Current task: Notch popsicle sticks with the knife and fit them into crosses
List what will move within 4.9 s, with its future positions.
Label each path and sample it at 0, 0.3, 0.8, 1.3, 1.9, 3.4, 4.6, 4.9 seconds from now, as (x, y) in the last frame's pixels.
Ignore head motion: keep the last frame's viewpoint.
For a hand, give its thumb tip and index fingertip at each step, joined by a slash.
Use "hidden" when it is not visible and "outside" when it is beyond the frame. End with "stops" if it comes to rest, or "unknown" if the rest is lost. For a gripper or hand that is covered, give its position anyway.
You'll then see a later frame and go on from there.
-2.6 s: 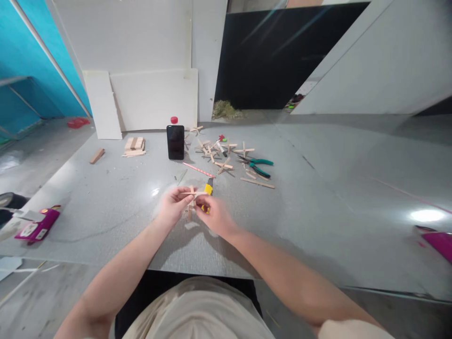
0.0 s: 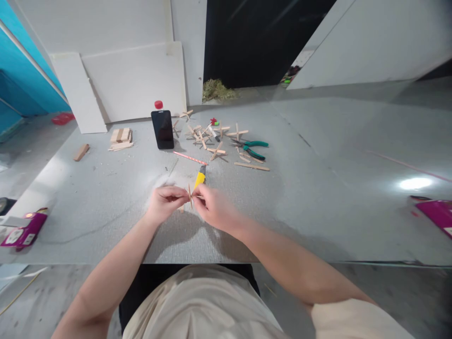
yellow utility knife: (200, 181) (200, 181) (200, 181) (200, 181) (200, 181) (204, 180) (215, 186) (215, 186)
popsicle stick cross: (190, 196) (190, 196) (190, 196) (189, 196) (189, 196) (180, 188) (187, 188) (177, 181)
left hand: (186, 198)/(188, 192) (186, 198)/(188, 192) (186, 199)/(188, 193) (188, 199)/(190, 193) (187, 199)/(189, 194) (172, 185)/(173, 180) (182, 193)/(183, 187) (172, 182)/(174, 177)
right hand: (195, 198)/(195, 202) (195, 198)/(195, 201) (195, 199)/(194, 202) (195, 200)/(193, 201) (194, 200)/(193, 201) (199, 198)/(198, 193) (199, 185)/(193, 179) (196, 187)/(191, 177)

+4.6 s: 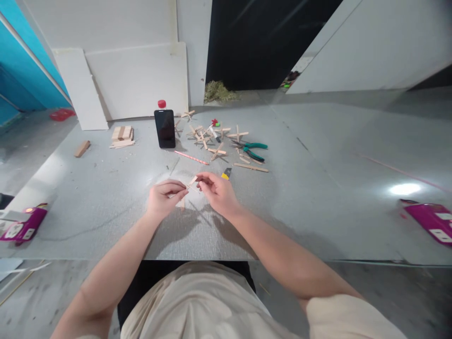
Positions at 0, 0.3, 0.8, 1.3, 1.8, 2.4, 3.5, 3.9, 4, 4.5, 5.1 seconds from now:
popsicle stick cross: (189, 186) (179, 179) (162, 170) (168, 175) (175, 179) (182, 185) (183, 187) (183, 184) stops
single popsicle stick: (183, 202) (183, 202) (184, 200) (184, 198) (183, 189) (186, 194) (184, 199) (186, 197) (185, 197) (196, 185) (192, 188)
left hand: (183, 191)/(184, 185) (174, 180)/(176, 175) (162, 174)/(153, 163) (164, 173)/(167, 170) unknown
right hand: (200, 183)/(194, 178) (198, 185)/(192, 175) (190, 199)/(191, 191) (189, 198)/(190, 190) (192, 192)/(191, 193) (196, 193)/(191, 195) (196, 196)/(189, 198) (199, 197)/(190, 197) (199, 197)/(190, 198) (202, 184)/(198, 189) (190, 194)/(197, 199)

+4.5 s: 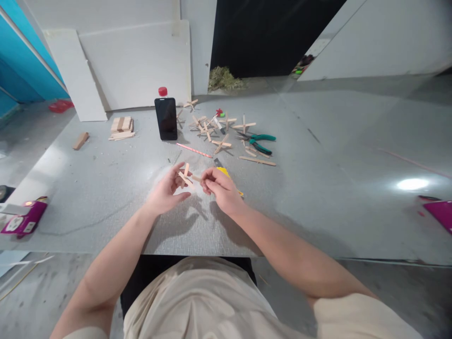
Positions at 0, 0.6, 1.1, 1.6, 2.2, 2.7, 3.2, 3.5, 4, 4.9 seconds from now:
popsicle stick cross: (185, 177) (187, 176) (184, 177) (183, 181) (184, 183) (184, 183) (184, 183) (189, 188) (189, 185) (194, 186)
single popsicle stick: (199, 180) (195, 183) (196, 184) (191, 191) (186, 197) (185, 200) (185, 201) (187, 199) (189, 192) (195, 194)
left hand: (191, 196)/(186, 164) (187, 185)/(187, 171) (184, 181)/(188, 176) (184, 182)/(189, 183) (185, 181)/(190, 181) (185, 183)/(189, 182) (187, 184)/(191, 182) (190, 186)/(194, 185) (189, 181)/(194, 187) (194, 197)/(194, 191)
right hand: (205, 179)/(201, 183) (192, 188)/(199, 194) (199, 187)/(196, 186) (198, 190)/(194, 192) (195, 196)/(191, 196) (199, 199)/(187, 202) (200, 196)/(187, 200) (199, 194)/(188, 198) (198, 191)/(192, 192) (200, 193)/(194, 192)

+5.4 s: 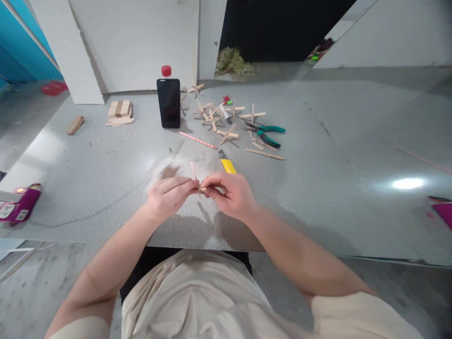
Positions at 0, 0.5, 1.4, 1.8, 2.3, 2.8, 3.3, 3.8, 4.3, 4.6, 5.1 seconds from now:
popsicle stick cross: (196, 182) (196, 182) (198, 181) (199, 181) (196, 177) (196, 174) stops
right hand: (204, 187)/(202, 191) (204, 191)/(197, 187) (208, 192)/(200, 192) (208, 189)/(200, 191) (204, 186)/(198, 186) (205, 185)/(202, 185) (204, 186)/(201, 187) (205, 186)/(201, 187) (214, 170)/(212, 170) (231, 169)/(238, 162) (231, 161)/(223, 160)

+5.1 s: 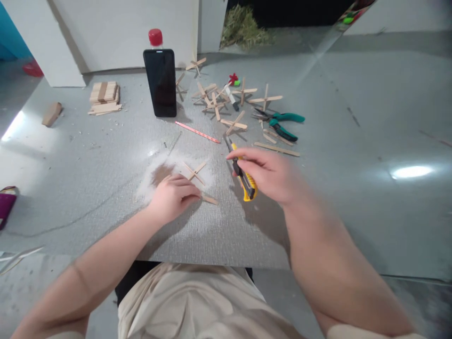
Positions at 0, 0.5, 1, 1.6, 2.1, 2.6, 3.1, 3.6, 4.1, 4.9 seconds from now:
yellow utility knife: (242, 174) (262, 162) (270, 158) (245, 159) (240, 165) (237, 170) (235, 172) stops
popsicle stick cross: (195, 173) (194, 173) (197, 171) (196, 161) stops
single popsicle stick: (203, 198) (205, 196) (219, 191) (215, 175) (215, 175) (216, 178) stops
left hand: (201, 196)/(200, 196) (185, 179)/(186, 178) (214, 206)/(211, 190) (205, 185)/(212, 173) (206, 180)/(212, 172) (209, 186)/(212, 178) (209, 189)/(211, 179) (208, 191)/(212, 178) (208, 190)/(213, 177) (211, 196)/(212, 180)
right hand: (235, 163)/(226, 161) (238, 165)/(244, 157) (247, 169)/(240, 156) (231, 175)/(223, 163) (232, 175)/(220, 168) (230, 179)/(218, 172) (231, 180)/(218, 173) (231, 181)/(217, 173) stops

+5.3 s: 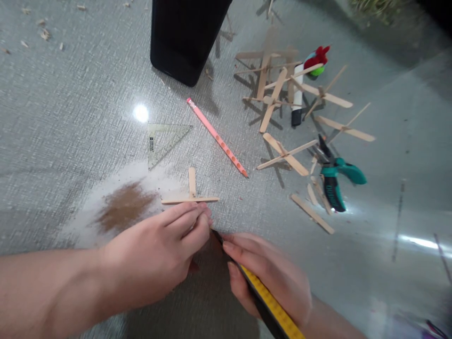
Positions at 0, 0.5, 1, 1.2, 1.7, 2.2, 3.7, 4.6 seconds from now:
yellow utility knife: (265, 299) (265, 303) (266, 300) (263, 299) (275, 303) (295, 312) (339, 337) (301, 330)
popsicle stick cross: (192, 197) (192, 197) (192, 197) (192, 197) (192, 197) (199, 196) (176, 196) hidden
single popsicle stick: (215, 238) (215, 238) (215, 238) (215, 238) (216, 241) (205, 247) (214, 248) (204, 242)
left hand: (195, 258)/(206, 233) (196, 258)/(205, 231) (194, 258)/(207, 232) (193, 258)/(204, 232) (198, 258)/(203, 233) (200, 243)/(217, 227) (204, 240)/(197, 240) (200, 260)/(226, 226)
right hand: (237, 262)/(223, 251) (236, 267)/(221, 253) (235, 262)/(223, 251) (235, 261)/(221, 250) (242, 265)/(226, 255) (249, 270)/(235, 257) (260, 263)/(251, 254) (241, 272)/(228, 267)

